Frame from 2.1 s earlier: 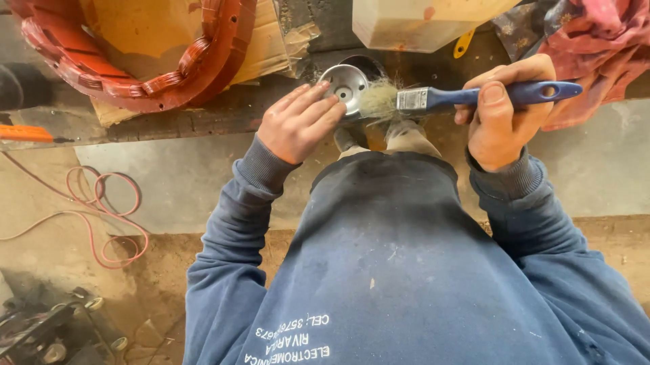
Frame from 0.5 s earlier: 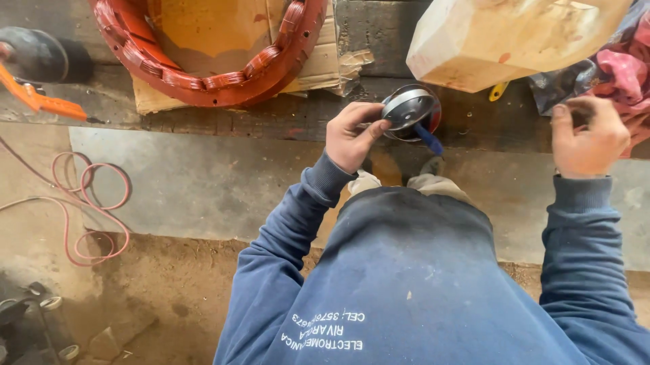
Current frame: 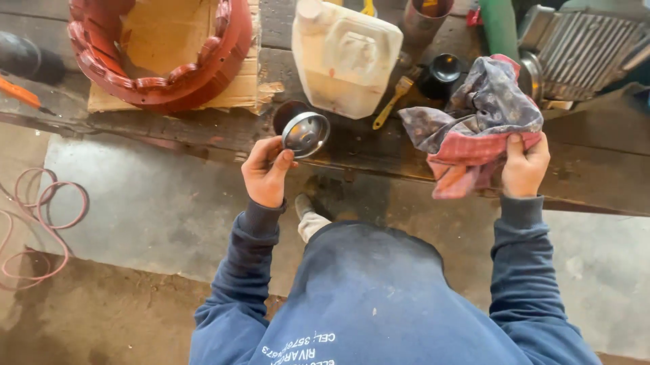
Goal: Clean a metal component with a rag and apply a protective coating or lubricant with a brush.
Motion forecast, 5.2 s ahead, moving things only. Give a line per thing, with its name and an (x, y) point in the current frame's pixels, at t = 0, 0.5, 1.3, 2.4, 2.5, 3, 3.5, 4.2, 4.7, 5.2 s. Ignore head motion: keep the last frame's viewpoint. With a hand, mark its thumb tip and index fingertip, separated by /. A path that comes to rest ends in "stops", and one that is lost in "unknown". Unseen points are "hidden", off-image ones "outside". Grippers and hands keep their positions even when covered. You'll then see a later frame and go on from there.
round silver metal cap: (306, 134) (432, 188) (537, 209) hidden hidden hidden hidden hidden hidden hidden
pink and gray patterned rag: (477, 124) (620, 178) outside (575, 282) (604, 307) (615, 283) outside (614, 304) (641, 278) (592, 241)
left hand: (290, 150)/(284, 139) (414, 197)/(412, 183) (448, 175)/(445, 156) (474, 224)/(480, 210) (495, 225)/(505, 206) (495, 203)/(504, 190) (588, 254)/(594, 255) (554, 218)/(553, 201) (536, 222)/(535, 202) (471, 174)/(489, 169)
right hand: (512, 133)/(516, 128) outside (530, 221)/(539, 200) (556, 190)/(530, 185) (507, 221)/(508, 209) (505, 225)/(506, 208) (526, 235)/(543, 218) (547, 194)/(537, 171) (546, 185)/(525, 161) (503, 216)/(513, 201)

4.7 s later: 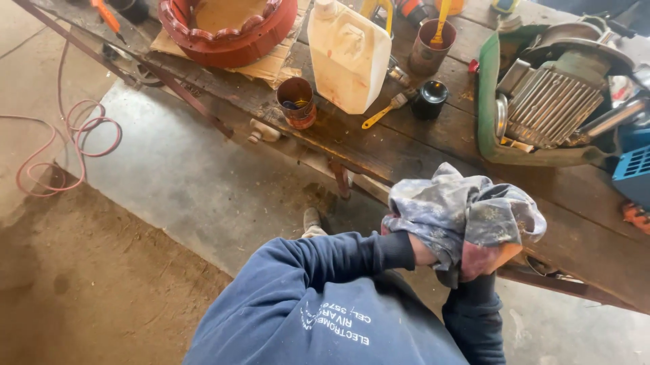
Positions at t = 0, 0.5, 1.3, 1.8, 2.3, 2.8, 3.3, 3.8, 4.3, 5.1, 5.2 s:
pink and gray patterned rag: (462, 218) (428, 206) (423, 218) (429, 219) (423, 213) (418, 208) (420, 211) (419, 220) (416, 211) (394, 213) (399, 209)
left hand: (459, 245)/(464, 231) (422, 201)/(438, 201) (423, 226)/(435, 213) (421, 228)/(429, 215) (417, 227)/(424, 219) (417, 228)/(426, 219) (431, 238)/(442, 222) (420, 226)/(434, 218) (401, 204)/(409, 195) (397, 196)/(396, 189) (395, 191)/(395, 180)
right hand: (474, 218)/(463, 196) (435, 236)/(448, 228) (440, 235)/(455, 219) (433, 240)/(447, 223) (422, 229)/(433, 212) (432, 242)/(434, 232) (390, 251)/(399, 230) (399, 259)/(401, 247) (424, 244)/(444, 229) (419, 228)/(419, 211) (420, 238)/(418, 218)

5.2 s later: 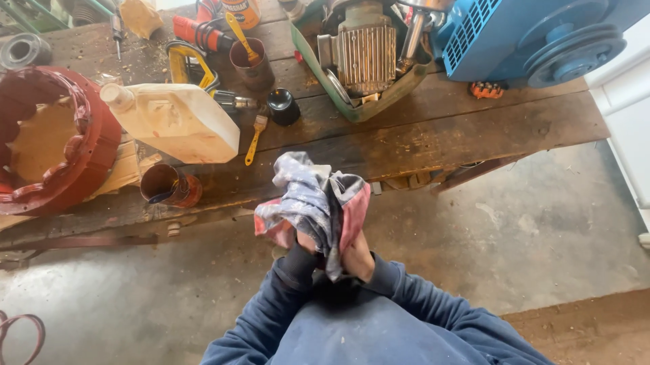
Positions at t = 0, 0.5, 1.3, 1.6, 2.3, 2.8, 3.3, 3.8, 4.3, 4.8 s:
pink and gray patterned rag: (315, 208) (335, 212) (327, 203) (300, 212) (284, 209) (315, 203) (305, 205) (303, 206) (312, 194) (305, 188)
left hand: (303, 195)/(297, 186) (326, 223)/(342, 208) (300, 216)/(302, 190) (287, 209)/(279, 192) (299, 216)/(302, 201) (310, 213)/(292, 196) (286, 196)/(296, 178) (303, 235)/(307, 219) (312, 212)/(315, 197) (312, 199)/(313, 181)
right hand: (344, 219)/(333, 203) (321, 249)/(320, 222) (335, 263)/(331, 252) (327, 271)/(321, 242) (300, 257)/(296, 248) (315, 262)/(303, 229) (327, 256)/(328, 226) (277, 242)/(276, 229) (307, 205)/(316, 188) (314, 195)/(319, 180)

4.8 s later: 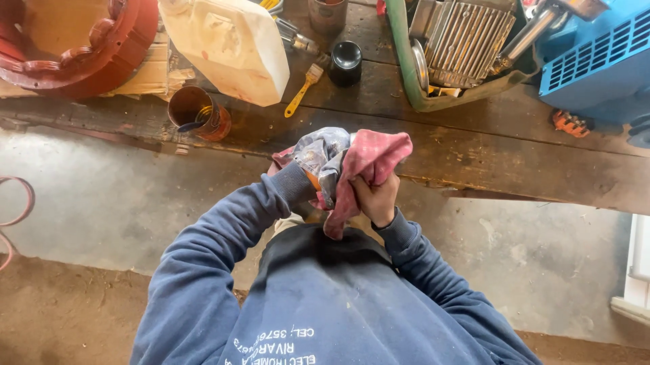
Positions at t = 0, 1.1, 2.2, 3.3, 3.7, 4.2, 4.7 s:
round silver metal cap: hidden (359, 113) hidden (352, 159) (334, 146) (305, 126) (301, 148)
pink and gray patterned rag: (345, 167) (345, 146) (372, 144) (340, 169) (337, 170) (356, 147) (340, 154)
left hand: (350, 184)/(358, 164) (340, 147)/(345, 135) (395, 142)/(377, 109) (361, 169)/(355, 126) (346, 155)/(354, 143) (294, 126)/(323, 111) (293, 137)/(293, 127)
right hand: (351, 176)/(362, 163) (346, 143)/(367, 120) (399, 136)/(384, 137) (354, 180)/(350, 155) (347, 195)/(337, 177) (375, 143)/(377, 131) (332, 113)/(333, 64)

